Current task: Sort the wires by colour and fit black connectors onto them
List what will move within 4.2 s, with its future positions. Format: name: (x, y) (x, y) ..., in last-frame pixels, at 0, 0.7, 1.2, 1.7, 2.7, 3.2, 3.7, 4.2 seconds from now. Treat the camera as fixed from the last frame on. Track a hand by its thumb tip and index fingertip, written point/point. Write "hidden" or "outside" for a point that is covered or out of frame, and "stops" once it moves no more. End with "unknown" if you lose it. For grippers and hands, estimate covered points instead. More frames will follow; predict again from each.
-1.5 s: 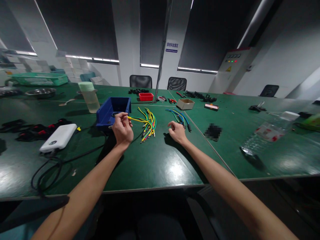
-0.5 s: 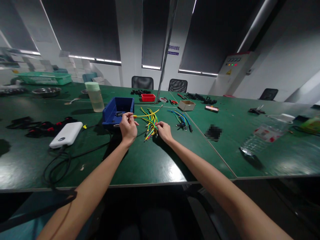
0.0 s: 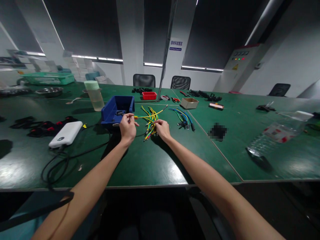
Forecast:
yellow wire with black plug: (149, 118) (158, 120) (165, 120) (167, 119) (170, 117) stops
left hand: (133, 117)/(134, 116) (140, 120)/(140, 120) (148, 129)/(148, 128) (147, 131)/(148, 130) (149, 127)/(150, 127) (122, 118)/(123, 116) (122, 121)/(124, 114) (121, 126)/(122, 124)
right hand: (156, 125)/(153, 124) (160, 121)/(156, 121) (162, 119)/(160, 120) (162, 121)/(161, 123) stops

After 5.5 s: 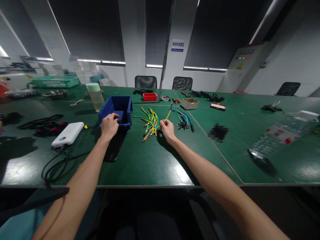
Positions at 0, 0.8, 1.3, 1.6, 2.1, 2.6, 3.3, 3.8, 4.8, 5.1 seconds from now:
small black connector: hidden (121, 117) (127, 118) (130, 119) (148, 122) (145, 123) (148, 124) stops
left hand: (116, 119)/(119, 117) (121, 116)/(122, 115) (128, 118)/(129, 117) (131, 118)/(131, 118) (148, 122)/(148, 121) (146, 122)/(145, 122) (149, 124)/(148, 125) stops

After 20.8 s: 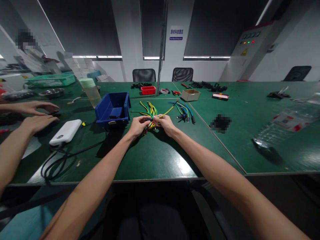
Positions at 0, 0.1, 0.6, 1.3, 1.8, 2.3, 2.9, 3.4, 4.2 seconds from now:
right hand: (153, 118)/(154, 120) (153, 117)/(154, 120) (153, 117)/(154, 119) (153, 117)/(154, 120) (152, 118)/(154, 120) (151, 118)/(154, 118) (151, 118)/(153, 113) (151, 118)/(154, 111) (152, 118)/(155, 110)

